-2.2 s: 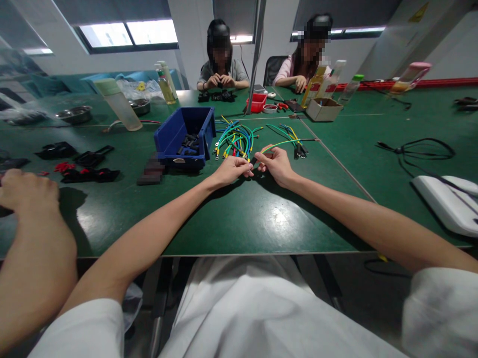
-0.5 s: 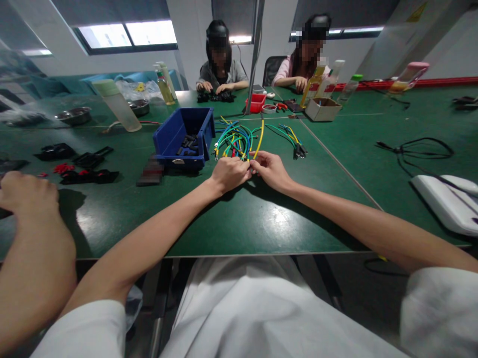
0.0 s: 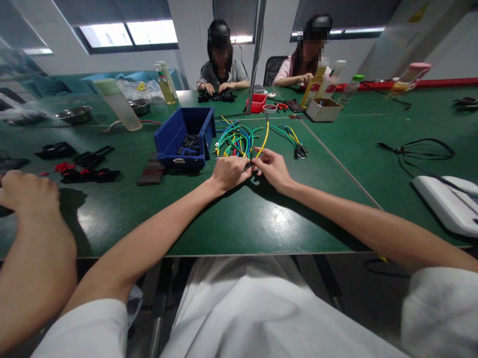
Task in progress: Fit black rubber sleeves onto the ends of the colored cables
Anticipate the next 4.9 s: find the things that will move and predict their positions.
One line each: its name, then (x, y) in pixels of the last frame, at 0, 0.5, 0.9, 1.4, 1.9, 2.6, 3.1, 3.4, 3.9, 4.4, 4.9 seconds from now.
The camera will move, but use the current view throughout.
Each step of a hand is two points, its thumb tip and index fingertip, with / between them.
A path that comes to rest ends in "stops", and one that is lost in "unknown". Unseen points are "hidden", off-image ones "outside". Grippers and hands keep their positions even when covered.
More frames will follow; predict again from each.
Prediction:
yellow cable with ring terminals: (265, 140) (266, 137) (267, 133) (271, 130) (272, 132) (272, 135) (281, 132) (284, 132) (287, 133) stops
black rubber sleeve: (251, 163) (253, 163) (256, 162) (263, 159) (265, 159) (270, 155) (277, 154) hidden hidden hidden hidden
left hand: (250, 167)/(244, 168) (249, 170)/(249, 164) (245, 167)/(246, 163) (234, 161)/(232, 152) (238, 162)/(232, 157) (228, 159)/(233, 154) (232, 158)/(234, 157) stops
right hand: (251, 161)/(251, 150) (255, 159)/(254, 146) (260, 157)/(256, 144) (267, 154)/(264, 139) (269, 154)/(265, 139) (274, 151)/(273, 138) (280, 149)/(277, 146) (284, 147)/(281, 146) (287, 146)/(285, 146) (289, 146)/(288, 145) (289, 145)/(290, 142)

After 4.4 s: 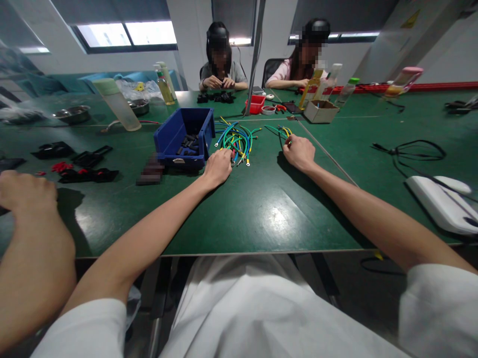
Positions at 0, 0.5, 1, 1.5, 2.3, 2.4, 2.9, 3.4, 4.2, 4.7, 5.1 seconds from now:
left hand: (228, 160)/(233, 158) (230, 160)/(233, 159) (230, 160)/(233, 159) (229, 160)/(234, 158) (225, 159)/(234, 159) (225, 159)/(234, 159) (223, 160)/(233, 158) (220, 159)/(230, 156) (216, 153)/(219, 151) (229, 157)/(235, 162) (251, 163)/(246, 172)
right hand: (287, 146)/(287, 145) (287, 146)/(288, 142) (291, 144)/(294, 141) (291, 147)/(294, 143) (293, 146)/(293, 144) (293, 146)/(293, 144) (290, 146)/(294, 145) (282, 144)/(287, 141) (271, 150)/(271, 149) (256, 154)/(253, 147) (253, 154)/(249, 161)

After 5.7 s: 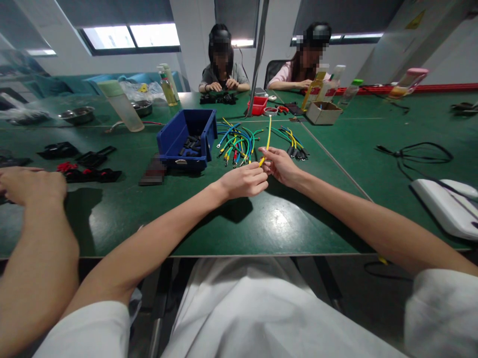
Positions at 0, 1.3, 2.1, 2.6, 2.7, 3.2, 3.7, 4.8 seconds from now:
yellow cable with ring terminals: (268, 142) (274, 141) (274, 141) (274, 141) (274, 140) (273, 142) (275, 141) (284, 137)
left hand: (264, 181)/(255, 187) (193, 139)/(195, 134) (197, 156)/(199, 151) (197, 154)/(198, 151) (198, 151)/(197, 150) (199, 146)/(195, 149) (198, 146)/(195, 149) (188, 137)/(183, 141)
right hand: (261, 150)/(262, 152) (263, 152)/(266, 151) (263, 153)/(265, 152) (262, 153)/(263, 153) (261, 153)/(263, 153) (262, 153)/(263, 153) (265, 149)/(268, 151) (273, 145)/(273, 149)

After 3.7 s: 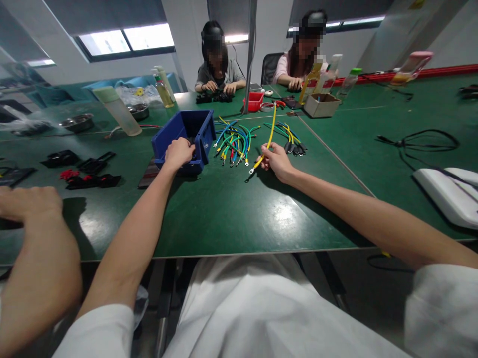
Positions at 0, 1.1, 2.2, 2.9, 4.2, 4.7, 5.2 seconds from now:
yellow cable with ring terminals: (270, 138) (279, 133) (279, 134) (281, 134) (278, 133) (279, 129) (287, 125)
black rubber sleeve: hidden hidden hidden (219, 143) (233, 168) (236, 171) (243, 168)
left hand: (194, 147)/(191, 151) (183, 139)/(179, 143) (185, 120)/(190, 129) (218, 133)/(218, 150) (238, 172)/(236, 169) (235, 174)/(236, 172) (241, 169)/(242, 168)
right hand: (260, 147)/(263, 148) (268, 142)/(268, 146) (260, 147)/(269, 144) (262, 146)/(269, 143) (260, 146)/(267, 142) (257, 150)/(266, 139) (257, 149)/(269, 147)

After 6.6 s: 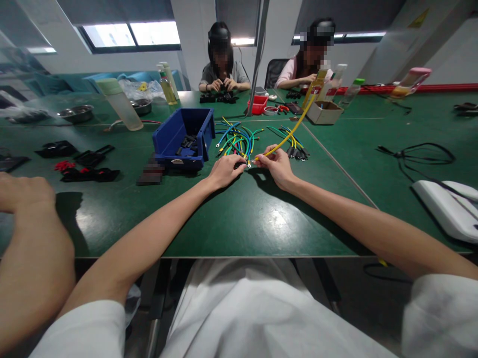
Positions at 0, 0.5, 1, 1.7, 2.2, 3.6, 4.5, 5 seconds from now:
yellow cable with ring terminals: (297, 125) (296, 126) (295, 128) (293, 132) stops

